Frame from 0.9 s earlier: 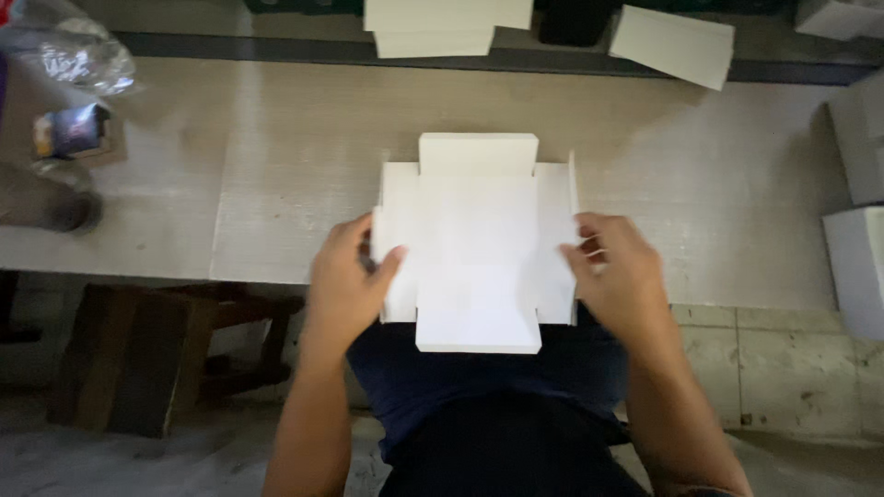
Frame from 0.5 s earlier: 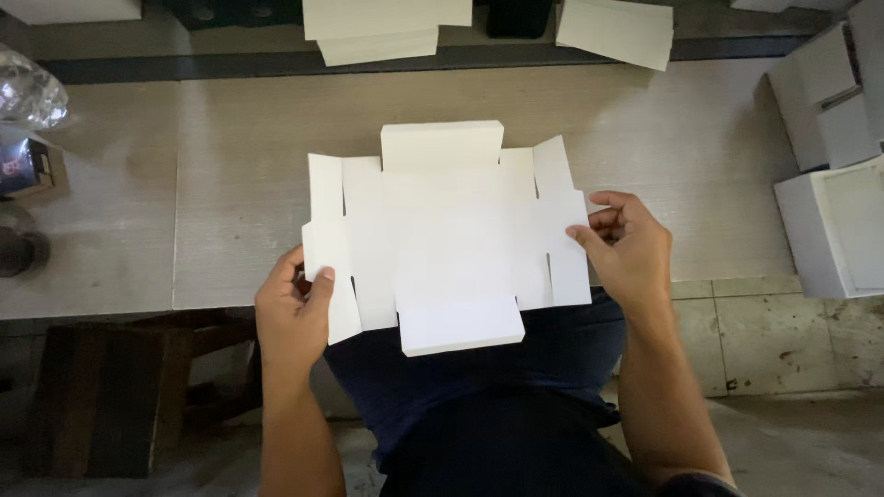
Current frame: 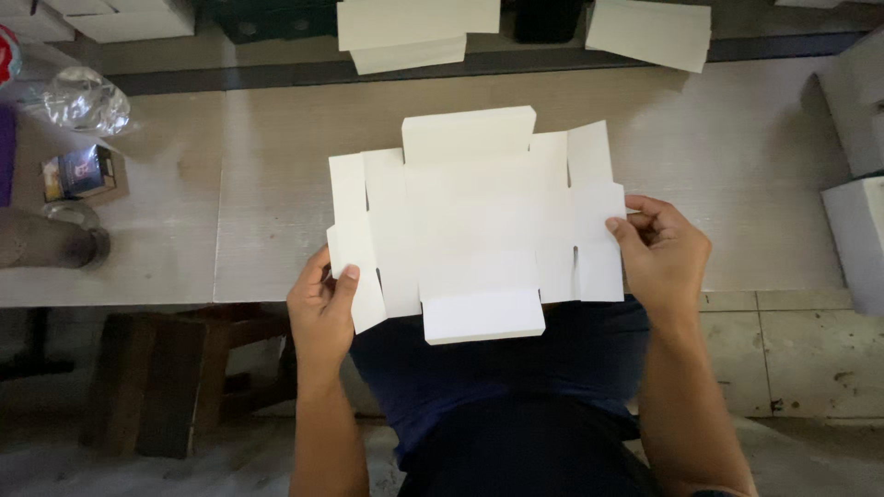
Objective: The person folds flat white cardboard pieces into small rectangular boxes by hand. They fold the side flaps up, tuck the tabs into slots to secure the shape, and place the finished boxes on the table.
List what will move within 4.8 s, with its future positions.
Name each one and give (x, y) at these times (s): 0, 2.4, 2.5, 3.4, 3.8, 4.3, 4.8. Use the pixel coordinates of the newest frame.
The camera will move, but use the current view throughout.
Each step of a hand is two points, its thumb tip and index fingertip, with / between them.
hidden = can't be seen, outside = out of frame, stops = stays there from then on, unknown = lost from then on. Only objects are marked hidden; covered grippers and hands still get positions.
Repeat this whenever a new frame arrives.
white cardboard box blank: (475, 225) (506, 223) (507, 226) (498, 224) (498, 244) (496, 241) (508, 259)
right hand: (613, 220)/(627, 202) (644, 219)/(657, 182) (644, 222)/(654, 184) (597, 265)/(572, 239) (600, 306)/(578, 269) (582, 245)/(590, 213) (540, 306)/(535, 300)

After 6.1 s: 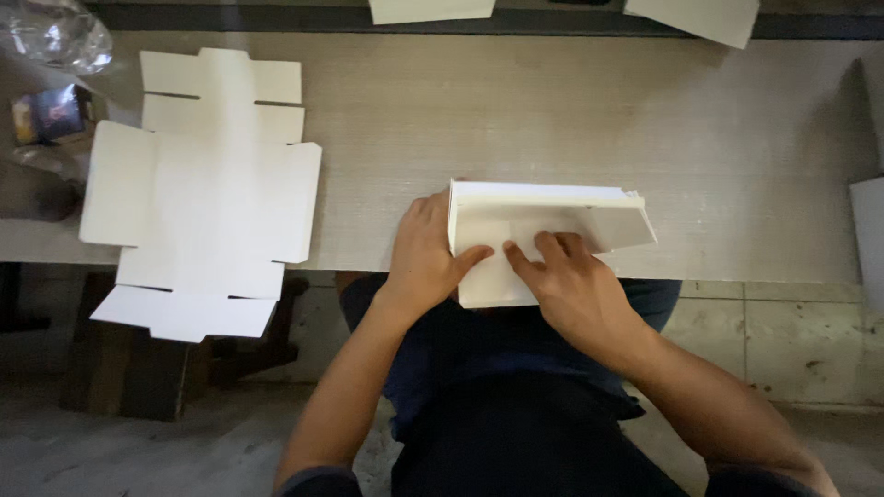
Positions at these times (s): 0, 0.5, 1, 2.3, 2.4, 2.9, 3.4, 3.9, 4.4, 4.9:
white cardboard box blank: (539, 237) (541, 235) (542, 233) (534, 208) (534, 199) (494, 159) (476, 164) (458, 162) (448, 164) (445, 175)
left hand: (492, 249)/(460, 184) (488, 250)/(464, 217) (487, 250)/(461, 218) (469, 261)/(449, 206) (466, 266)/(452, 207) (462, 235)/(432, 206) (439, 247)/(443, 226) (450, 246)/(437, 232) (456, 242)/(445, 218) (459, 236)/(462, 229)
right hand: (541, 265)/(514, 249) (544, 248)/(529, 243) (508, 324)/(506, 243) (472, 300)/(481, 236) (472, 293)/(477, 229) (481, 252)/(476, 240) (474, 246)/(471, 240) (477, 249)/(477, 244) (482, 242)/(491, 239) (493, 253)/(500, 250)

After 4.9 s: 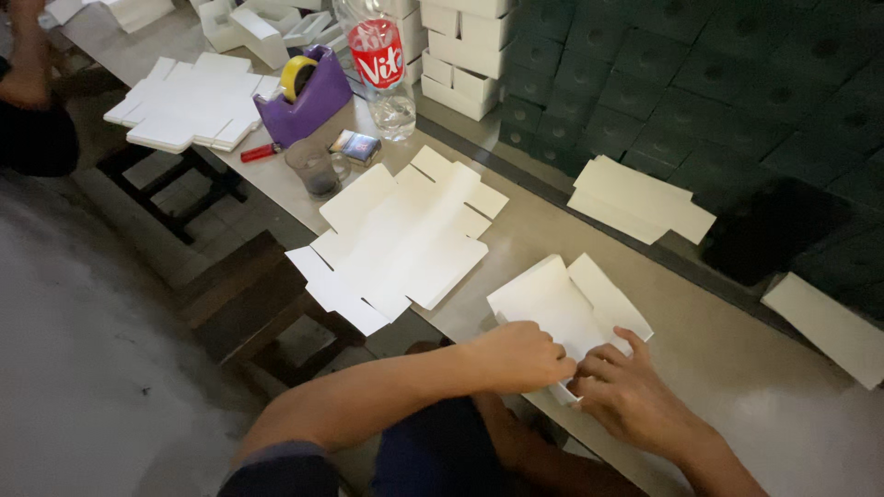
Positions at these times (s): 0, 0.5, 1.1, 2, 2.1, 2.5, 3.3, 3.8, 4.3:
white cardboard box blank: (566, 320) (577, 327) (574, 328) (576, 326) (575, 325) (583, 318) (604, 342) (615, 355) (621, 365)
left hand: (548, 371)/(553, 368) (550, 383)/(566, 394) (545, 390)/(549, 395) (557, 415)/(571, 390) (541, 397)/(553, 381) (580, 388)/(579, 380) (555, 388)/(568, 391) (553, 393)/(564, 389) (557, 403)/(567, 396)
right hand: (571, 400)/(578, 402) (571, 408)/(587, 384) (563, 406)/(583, 396) (610, 396)/(603, 378) (624, 381)/(633, 373) (586, 389)/(609, 394) (582, 417)/(591, 411) (586, 422)/(584, 408) (586, 434)/(596, 424)

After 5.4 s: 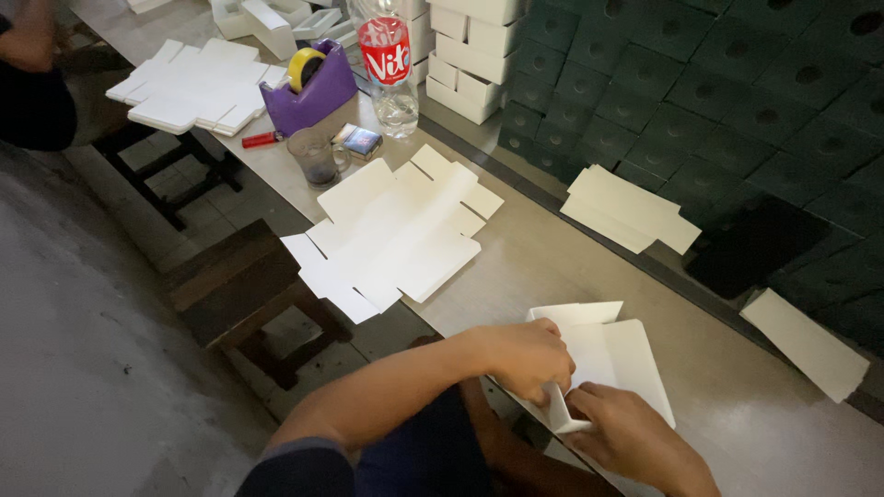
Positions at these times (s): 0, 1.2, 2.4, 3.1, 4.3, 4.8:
right hand: (569, 435)/(574, 425) (571, 434)/(568, 419) (573, 426)/(577, 415) (582, 422)/(586, 413) (575, 428)/(588, 416) (561, 435)/(567, 411)

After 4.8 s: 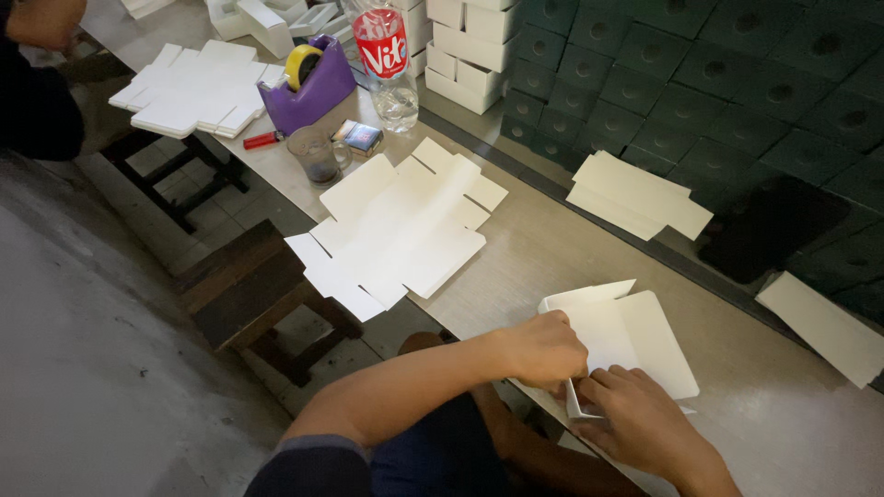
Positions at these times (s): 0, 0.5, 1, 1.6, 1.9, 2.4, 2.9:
left hand: (557, 389)/(561, 378) (568, 399)/(601, 354) (567, 408)/(611, 358) (567, 410)/(612, 360) (568, 396)/(604, 351) (567, 400)/(601, 355) (558, 404)/(594, 358)
right hand: (573, 428)/(579, 404) (582, 429)/(584, 404) (591, 429)/(590, 418) (592, 425)/(589, 419) (593, 417)/(585, 397) (598, 418)/(594, 406) (583, 420)/(582, 408)

